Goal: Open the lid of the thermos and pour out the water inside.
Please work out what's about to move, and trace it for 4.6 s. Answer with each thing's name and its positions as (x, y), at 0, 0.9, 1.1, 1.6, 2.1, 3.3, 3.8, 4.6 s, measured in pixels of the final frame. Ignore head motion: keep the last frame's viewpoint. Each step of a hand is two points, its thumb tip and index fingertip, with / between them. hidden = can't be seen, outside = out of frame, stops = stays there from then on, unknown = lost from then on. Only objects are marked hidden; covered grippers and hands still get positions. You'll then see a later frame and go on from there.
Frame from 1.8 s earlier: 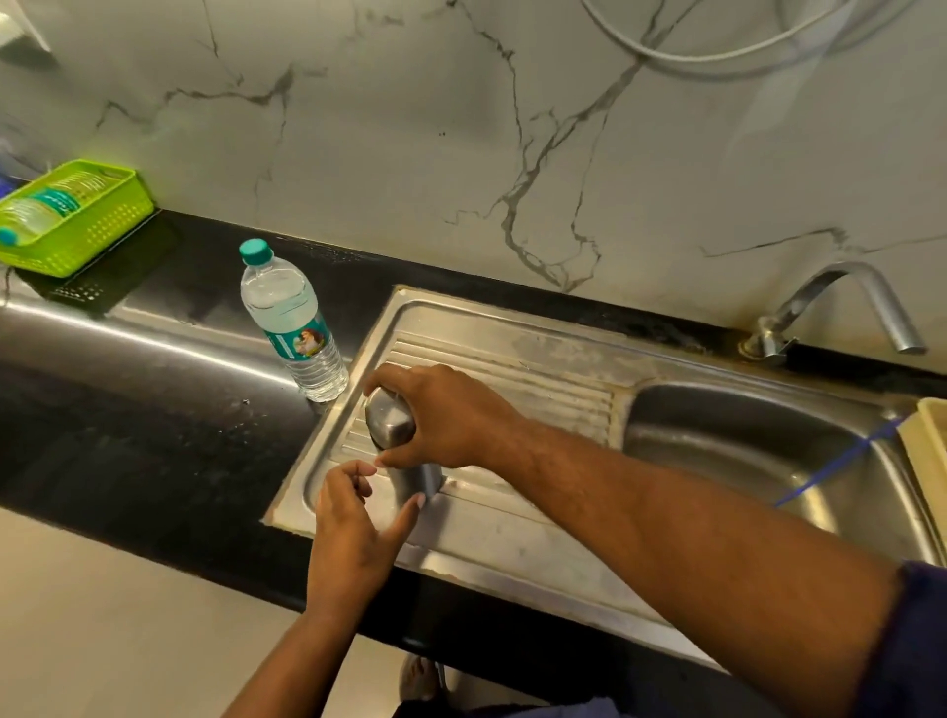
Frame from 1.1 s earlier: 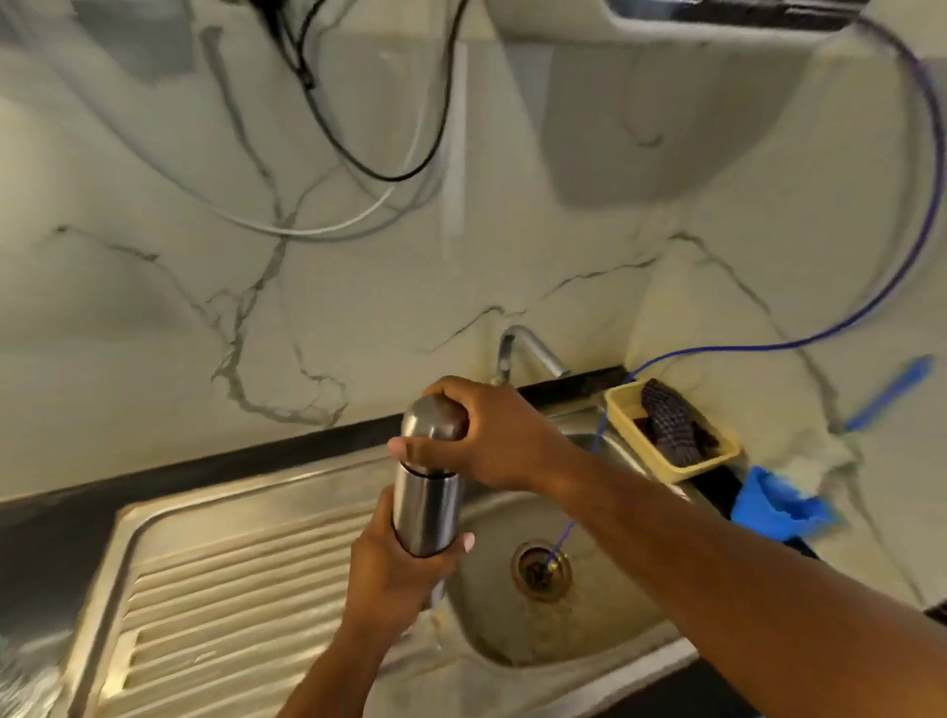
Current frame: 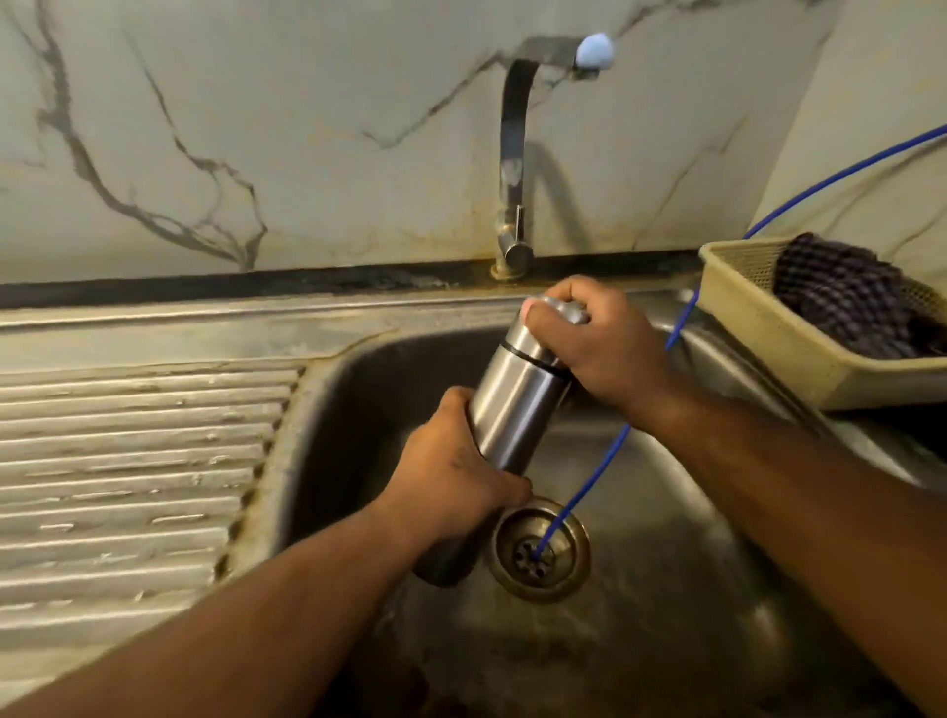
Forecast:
stainless steel thermos body: (494, 452) (476, 485) (474, 522) (469, 521) (462, 514) (461, 526) (464, 529) (464, 536)
steel thermos cup lid: (545, 332) (549, 389) (555, 402) (564, 409) (548, 409) (543, 422) (546, 428) (552, 444)
left hand: (529, 488)/(486, 404) (566, 478)/(549, 377) (567, 502)/(553, 412) (552, 479)/(529, 385) (553, 481)/(528, 370) (545, 486)/(518, 390) (548, 485)/(517, 386) (552, 491)/(521, 392)
right hand: (518, 308)/(535, 313) (511, 325)/(561, 363) (502, 376)/(535, 373) (504, 412)/(535, 336) (516, 419)/(513, 339) (511, 412)/(511, 336) (499, 419)/(505, 336) (500, 441)/(497, 324)

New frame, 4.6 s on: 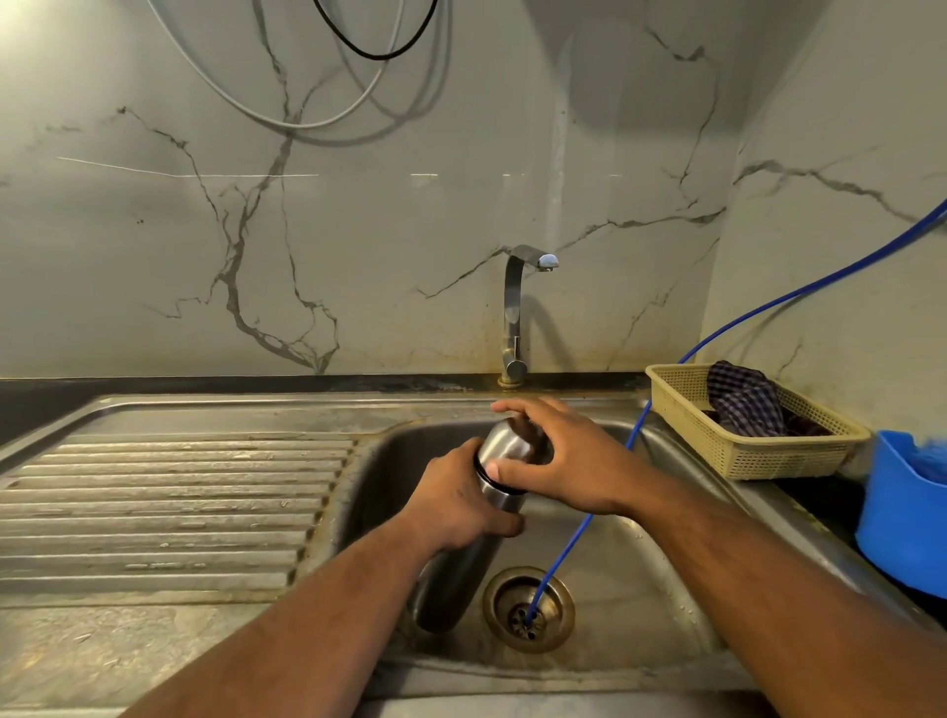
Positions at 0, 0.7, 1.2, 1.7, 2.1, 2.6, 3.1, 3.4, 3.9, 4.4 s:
stainless steel thermos body: (465, 554) (466, 553) (468, 543) (464, 542) (462, 539) (472, 528) (468, 521) (477, 516) (450, 511) (445, 503)
steel thermos cup lid: (511, 449) (516, 453) (546, 411) (629, 524) (633, 580) (633, 589) stops
black thermos stopper: hidden hidden (506, 448) (505, 445) (502, 442) (496, 430) (493, 403) (500, 401) (503, 411) (494, 432)
left hand: (529, 524)/(509, 455) (527, 533)/(513, 461) (522, 521)/(499, 454) (515, 515)/(488, 450) (515, 512)/(483, 448) (530, 500)/(496, 431) (523, 487)/(508, 450) (524, 485)/(515, 451) (509, 486)/(497, 441) (499, 490)/(485, 426)
right hand: (489, 468)/(492, 401) (485, 464)/(512, 431) (522, 431)/(527, 369) (605, 521)/(623, 501) (644, 573)/(652, 557) (465, 371)/(496, 392) (464, 387)/(514, 416) (461, 388)/(514, 413) (444, 403)/(513, 432) (485, 460)/(447, 416)

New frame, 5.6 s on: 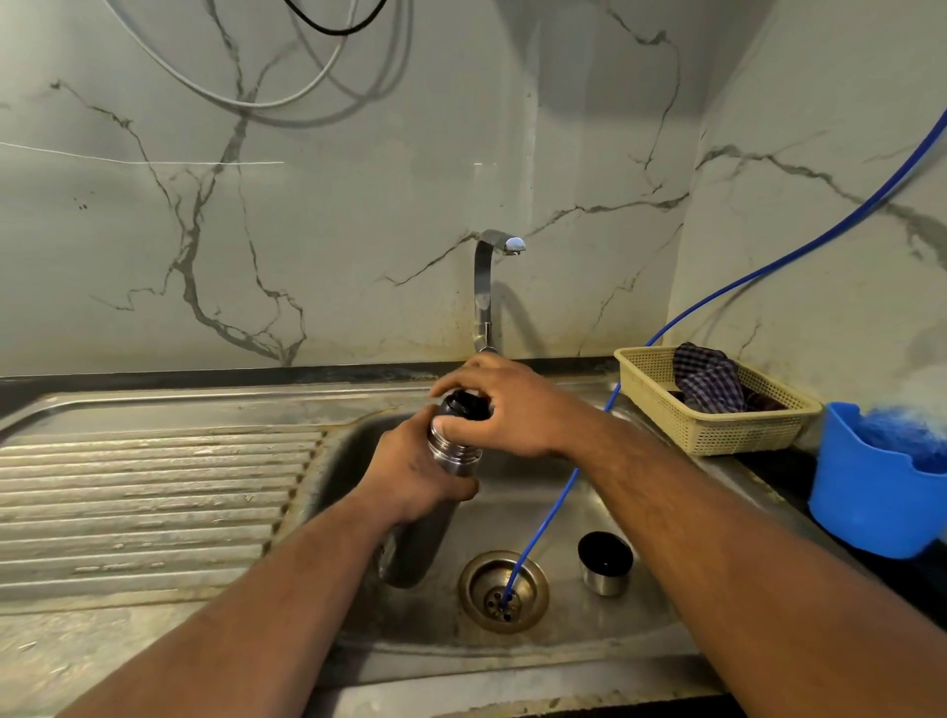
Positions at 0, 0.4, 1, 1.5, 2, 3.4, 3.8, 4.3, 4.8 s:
stainless steel thermos body: (426, 515) (426, 503) (416, 500) (420, 494) (494, 462) (557, 442) (555, 438) (557, 431) (558, 418)
black thermos stopper: (466, 406) (483, 354) (484, 587) (491, 598) stops
left hand: (481, 489)/(462, 426) (476, 484)/(449, 429) (463, 467)/(426, 419) (469, 461)/(428, 410) (439, 370)/(418, 380) (405, 404)/(408, 426) stops
right hand: (434, 427)/(431, 391) (463, 374)/(462, 334) (475, 597)/(480, 566) (454, 536)/(452, 491) (456, 479)/(460, 394) (537, 479)/(501, 404) (537, 474)/(498, 402) (543, 464)/(498, 401) (547, 445)/(496, 391)

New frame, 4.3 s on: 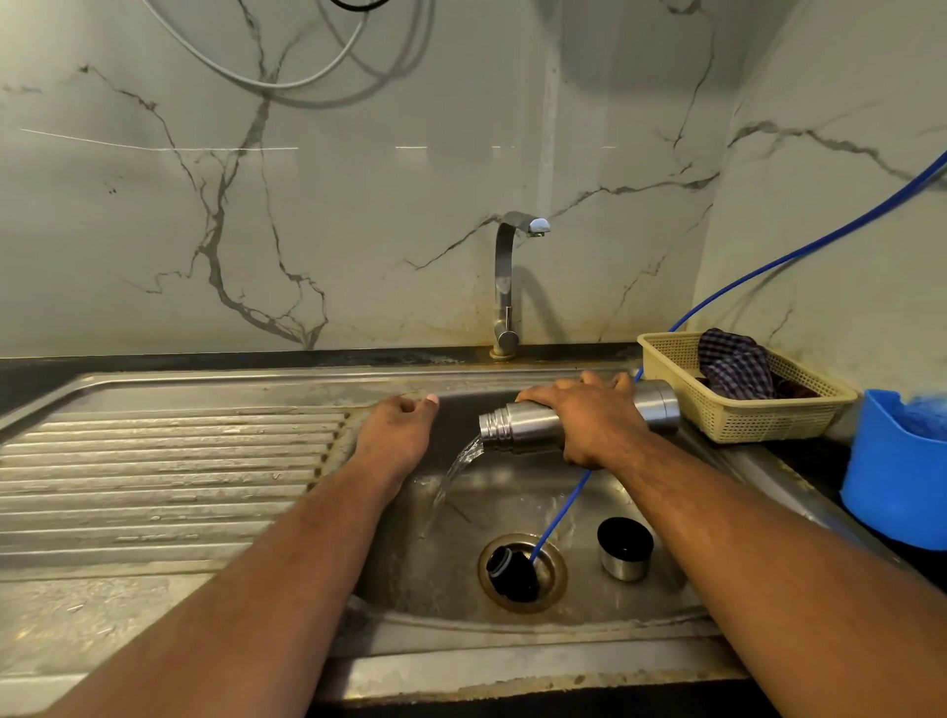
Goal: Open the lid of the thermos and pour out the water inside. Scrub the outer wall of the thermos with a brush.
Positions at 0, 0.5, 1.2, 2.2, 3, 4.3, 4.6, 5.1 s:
stainless steel thermos body: (579, 416) (580, 403) (553, 378) (532, 360) (502, 390) (530, 403) (539, 406) (497, 408)
blue and white bottle brush: (928, 409) (928, 409) (928, 409) (928, 409) (928, 409) outside outside outside
left hand: (429, 388)/(428, 408) (431, 391)/(429, 406) (473, 416)/(453, 397) (486, 437)/(470, 398) (521, 434)/(479, 394) (571, 427)/(503, 416) (582, 433)/(515, 422) (478, 375)/(502, 419)
right hand: (564, 448)/(519, 385) (569, 429)/(518, 375) (515, 416)/(483, 381) (502, 410)/(465, 375) (491, 338)/(520, 346) outside outside outside/(936, 203)

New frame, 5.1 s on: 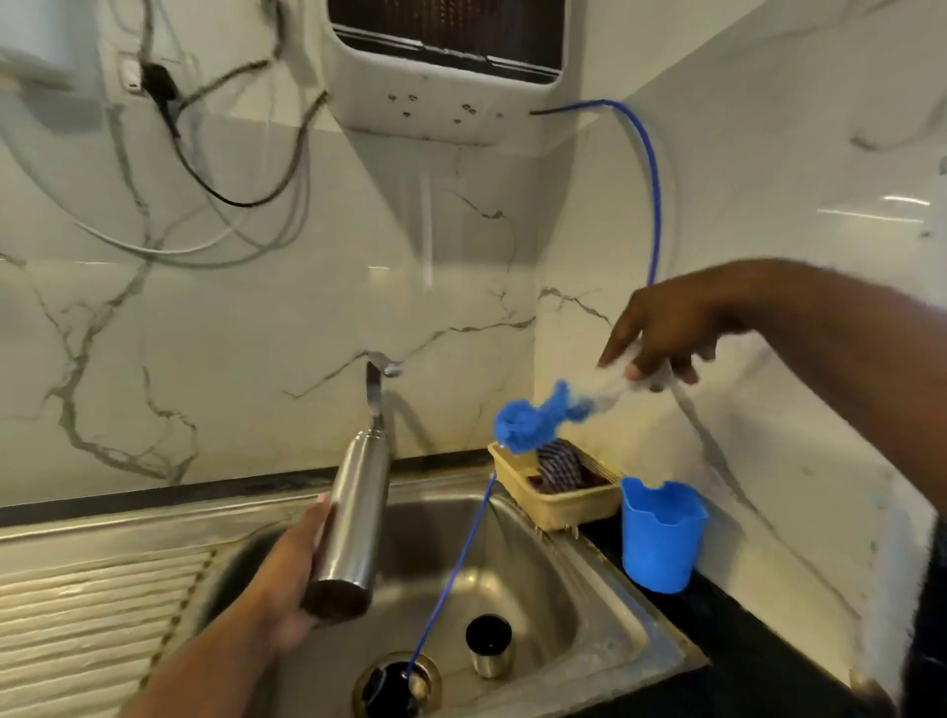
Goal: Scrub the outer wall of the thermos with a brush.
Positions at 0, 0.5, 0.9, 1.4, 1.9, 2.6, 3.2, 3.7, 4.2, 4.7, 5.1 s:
stainless steel thermos body: (354, 526) (296, 517) (298, 527) (300, 528) (296, 537) (297, 534) (306, 549) (310, 552) (312, 557) (308, 546) (288, 525)
blue and white bottle brush: (614, 388) (406, 468) (401, 477) (406, 482) (389, 487) (389, 495) (392, 526) (411, 476) (411, 475) (397, 497) (393, 529)
left hand: (334, 499)/(360, 534) (267, 503)/(313, 521) (277, 505)/(323, 523) (289, 497)/(322, 522) (277, 501)/(326, 522) (283, 498)/(327, 526) (291, 504)/(333, 535) (296, 508)/(334, 535) (298, 510)/(332, 543) (293, 498)/(326, 531) (267, 501)/(314, 525)
right hand: (636, 371)/(601, 367) (423, 488)/(388, 455) (422, 498)/(390, 463) (424, 502)/(398, 463) (404, 512)/(383, 478) (397, 500)/(385, 484) (406, 525)/(387, 504) (420, 490)/(409, 472) (419, 491)/(409, 477) (410, 513)/(395, 502) (402, 531)/(389, 535)

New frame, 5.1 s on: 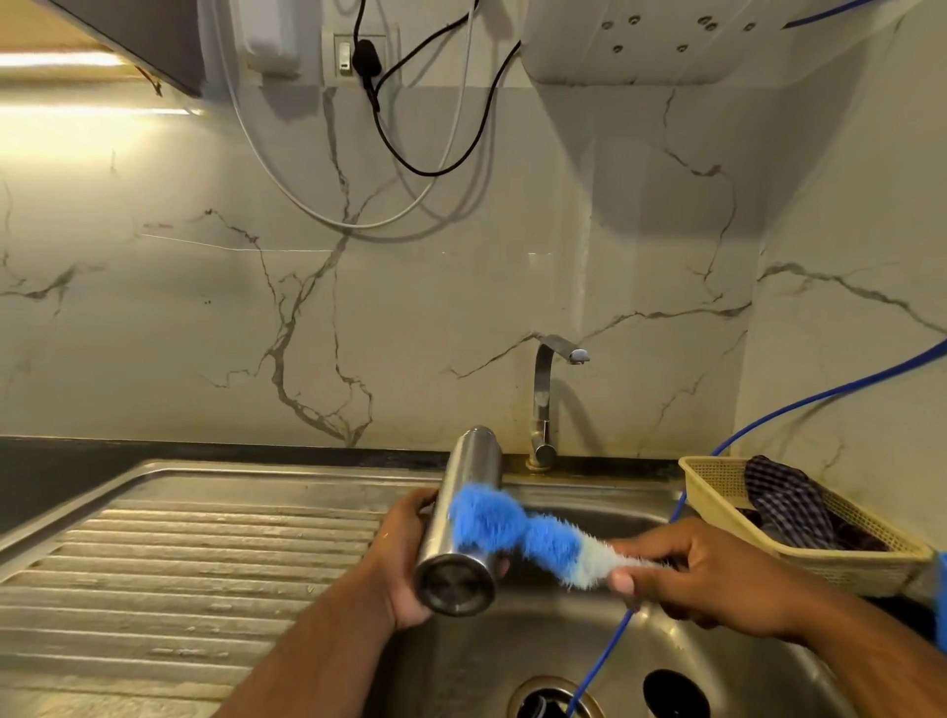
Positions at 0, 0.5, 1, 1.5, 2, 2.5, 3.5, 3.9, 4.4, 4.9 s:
stainless steel thermos body: (463, 518) (475, 539) (480, 546) (487, 554) (489, 557) (474, 548) (469, 544) (461, 527) (459, 494) (456, 516)
blue and white bottle brush: (595, 560) (593, 567) (595, 538) (602, 518) (589, 555) (587, 532) (613, 500) (586, 499) (570, 544) (599, 505)
left hand: (445, 489)/(487, 524) (474, 485)/(498, 532) (480, 491)/(497, 535) (480, 492)/(499, 536) (481, 496)/(505, 538) (458, 491)/(493, 526) (466, 465)/(502, 527) (445, 447)/(498, 492) (452, 474)/(485, 502) (439, 467)/(471, 487)
right hand: (608, 566)/(588, 564) (607, 578)/(581, 544) (617, 521)/(619, 565) (620, 513)/(605, 525) (608, 553)/(576, 516) (603, 554)/(575, 506) (624, 519)/(613, 479) (598, 524)/(583, 473) (600, 556)/(570, 507) (617, 519)/(596, 476)

